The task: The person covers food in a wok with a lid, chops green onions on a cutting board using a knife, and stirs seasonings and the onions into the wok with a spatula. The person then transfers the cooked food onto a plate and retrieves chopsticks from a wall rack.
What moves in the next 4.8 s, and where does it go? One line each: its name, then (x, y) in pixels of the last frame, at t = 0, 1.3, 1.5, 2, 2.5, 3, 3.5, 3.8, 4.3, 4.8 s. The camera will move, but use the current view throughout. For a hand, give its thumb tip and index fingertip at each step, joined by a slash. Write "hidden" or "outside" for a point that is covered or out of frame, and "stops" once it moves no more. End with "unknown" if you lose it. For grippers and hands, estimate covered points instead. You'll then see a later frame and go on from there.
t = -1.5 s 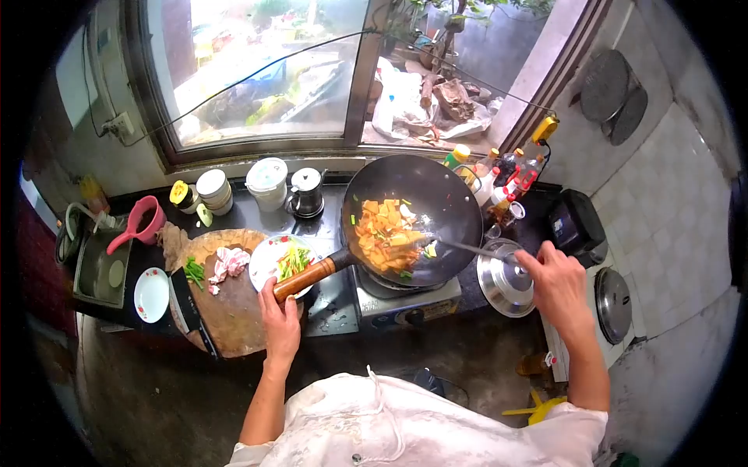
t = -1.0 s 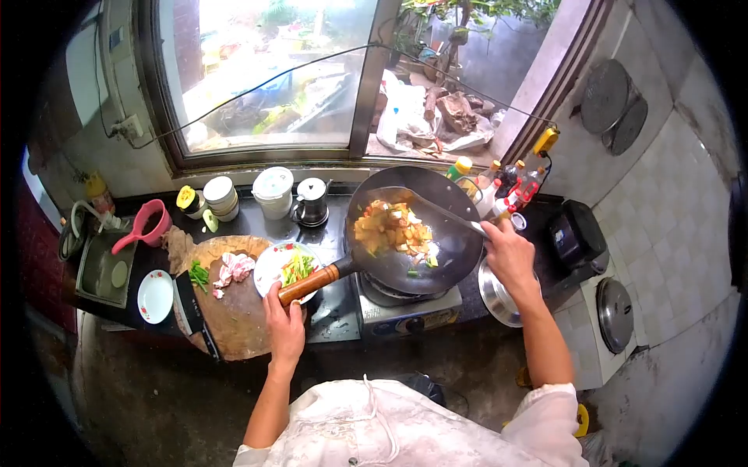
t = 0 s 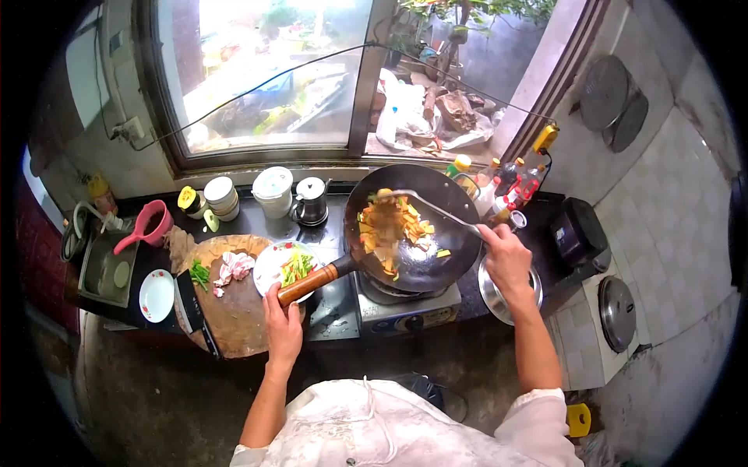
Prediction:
metal spatula with red handle: (435, 209) (487, 253) (500, 260) (479, 217) (454, 198) (478, 193) (442, 239) (455, 222) (441, 196) (464, 236)
stir-fried vegetable slices: (393, 228) (406, 238) (412, 239) (403, 231) (385, 235) (390, 244) (383, 230) (398, 235) (403, 238) (410, 234)
left hand: (292, 305)/(278, 284) (423, 324)/(407, 333) (427, 327)/(413, 333) (402, 344)/(388, 354) (362, 353)/(355, 366) (358, 352)/(351, 363) (354, 352)/(347, 364) (366, 348)/(358, 359) (355, 355)/(349, 365) (360, 355)/(354, 365)
right hand: (490, 247)/(479, 232) (540, 293)/(533, 278) (557, 288)/(545, 271) (529, 235)/(529, 232) (495, 190)/(498, 190) (505, 181)/(513, 172) (478, 251)/(477, 248) (507, 245)/(505, 234) (496, 225)/(491, 211) (517, 230)/(502, 224)

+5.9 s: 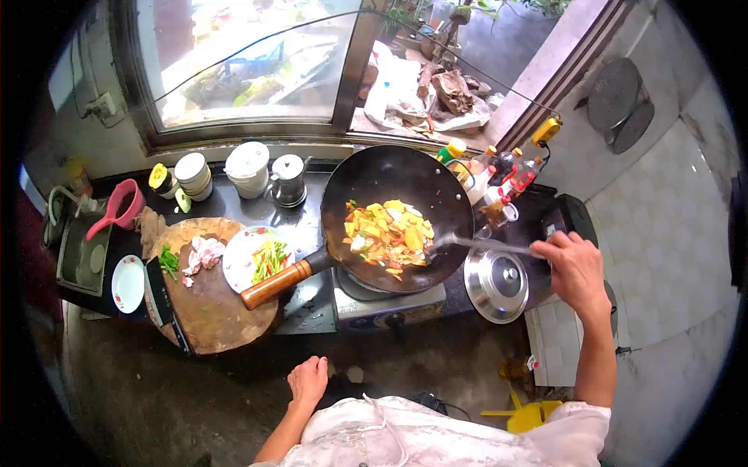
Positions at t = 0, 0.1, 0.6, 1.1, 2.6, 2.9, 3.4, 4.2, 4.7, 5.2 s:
metal spatula with red handle: (482, 244) (463, 257) (446, 234) (484, 285) hidden hidden hidden hidden hidden hidden
metal-edged cabinet door: hidden hidden hidden hidden (490, 313) (511, 331) (524, 325) (527, 315) stops
left hand: (324, 359)/(318, 369) (327, 356)/(321, 366) (344, 368)/(338, 377) (431, 403)/(421, 415) (479, 346)/(477, 334) (515, 368)/(524, 358) (502, 357)/(498, 354) (463, 332)/(461, 331) (450, 259)/(446, 259) (459, 244)/(457, 243)
right hand: (553, 265)/(538, 252) (535, 275)/(517, 263) (492, 268)/(484, 251) (473, 365)/(478, 359) (496, 329)/(497, 323) (530, 351)/(529, 348) (553, 348)/(553, 347) (470, 333)/(471, 329) (467, 341)/(469, 337) (463, 340)/(464, 335)

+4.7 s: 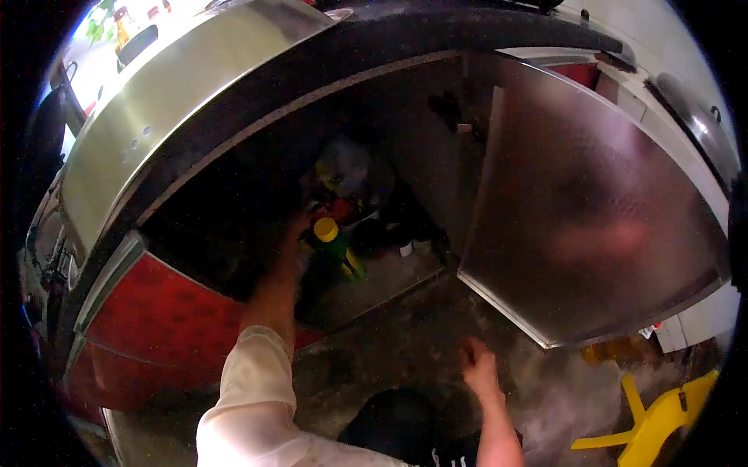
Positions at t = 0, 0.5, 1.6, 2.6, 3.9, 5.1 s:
red seasoning packet: (334, 210) (302, 174) hidden hidden hidden hidden
left hand: (323, 189)/(322, 196) (276, 143)/(280, 146) (333, 196)/(331, 196) (325, 183)/(324, 180) (354, 215)/(346, 200) unknown
right hand: (464, 351)/(465, 339) (455, 351)/(454, 339) (464, 364)/(465, 354) (453, 369)/(454, 354) (399, 345)/(419, 315) unknown

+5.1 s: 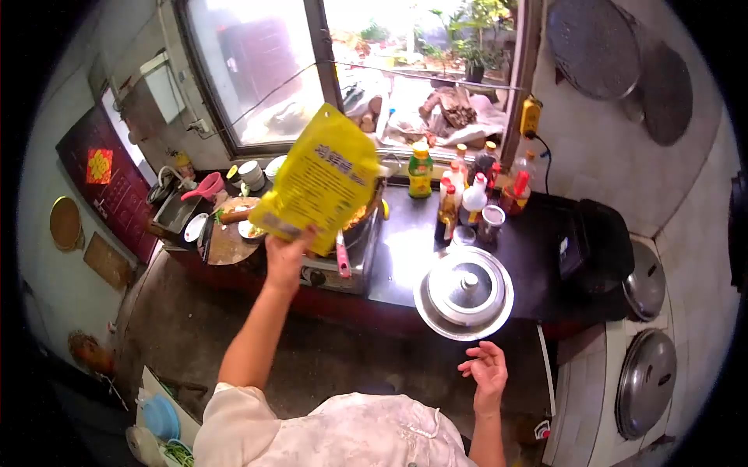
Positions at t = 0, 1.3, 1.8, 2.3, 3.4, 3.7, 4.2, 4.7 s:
yellow seasoning pouch: (318, 177) (266, 159) (265, 155) (275, 158) (297, 190) (482, 320) (489, 400) (450, 338)
left hand: (314, 226)/(308, 216) (261, 186)/(256, 181) (260, 179)/(252, 176) (268, 180)/(261, 175) (285, 229)/(305, 222) (448, 344)/(458, 344) (480, 418)/(473, 409) (450, 343)/(447, 345)
right hand: (475, 365)/(483, 344) (419, 335)/(422, 319) (419, 335)/(421, 321) (415, 339)/(417, 325) (408, 337)/(411, 323) (457, 361)/(465, 350) (457, 423)/(470, 421) (439, 434)/(447, 432)

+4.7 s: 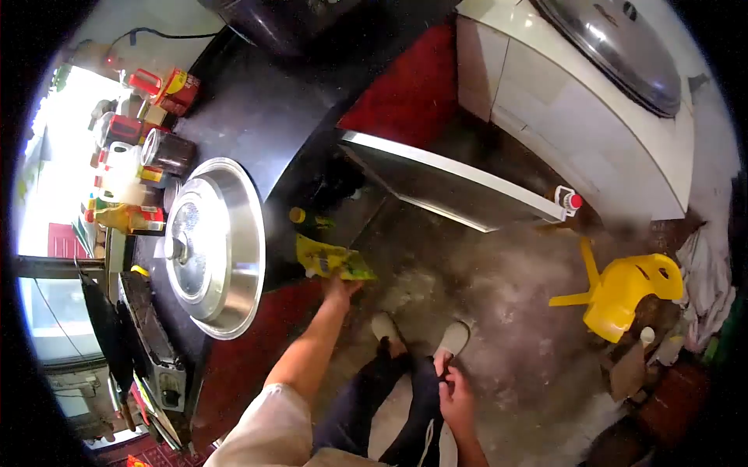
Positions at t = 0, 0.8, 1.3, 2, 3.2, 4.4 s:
metal spatula with red handle: (110, 375) (110, 375) (110, 375) (82, 356) (80, 333) (83, 358)
stir-fried vegetable slices: (107, 338) (107, 338) (107, 338) (104, 351) (123, 353) (113, 358)
left hand: (337, 266)/(342, 267) (316, 407)/(324, 425) (127, 448)/(128, 442) (130, 440)/(131, 435) (148, 447)/(149, 441) (150, 444)/(151, 440)
right hand: (441, 385)/(450, 370) (374, 383)/(375, 384) (94, 423)/(80, 407) (70, 353)/(70, 349) (58, 321)/(61, 310) (73, 357)/(71, 355)

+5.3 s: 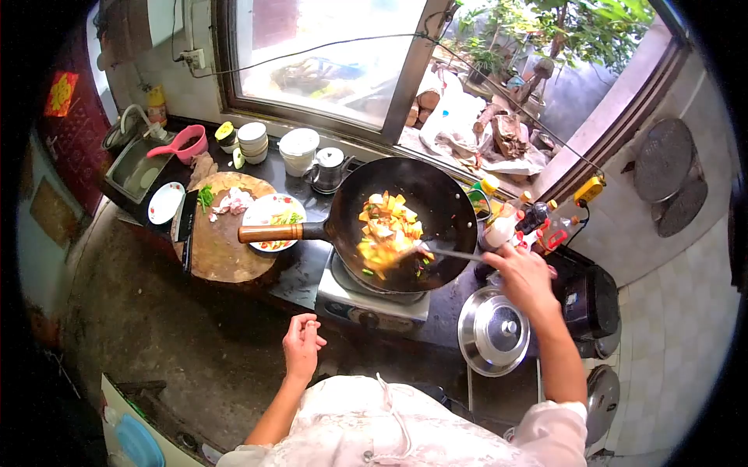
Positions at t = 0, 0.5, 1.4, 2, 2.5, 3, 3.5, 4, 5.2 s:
metal spatula with red handle: (450, 253) (450, 222) (412, 225) (421, 220) (451, 233) (464, 234) (421, 228) (397, 242) (431, 239)
stir-fried vegetable slices: (389, 233) (385, 234) (368, 231) (365, 218) (381, 227) (373, 229) (358, 219) (371, 218) (392, 213)
white plate with red flowers: (166, 203) (166, 203) (166, 203) (168, 205) (118, 195) (138, 212) (150, 217) (169, 197) (382, 219)
left hand: (311, 323)/(314, 319) (289, 346)/(287, 343) (169, 273)/(177, 282) (163, 221)/(163, 225) (103, 208)/(97, 206) (119, 241)/(117, 242) (130, 244)/(129, 245) (142, 228)/(140, 227) (346, 231)/(347, 217)
right hand: (507, 271)/(493, 261) (501, 245)/(491, 234) (478, 262)/(468, 244) (467, 283)/(480, 276) (497, 242)/(506, 244) (505, 232)/(514, 228) (476, 235)/(489, 233) (432, 265)/(436, 265) (463, 300)/(473, 288)

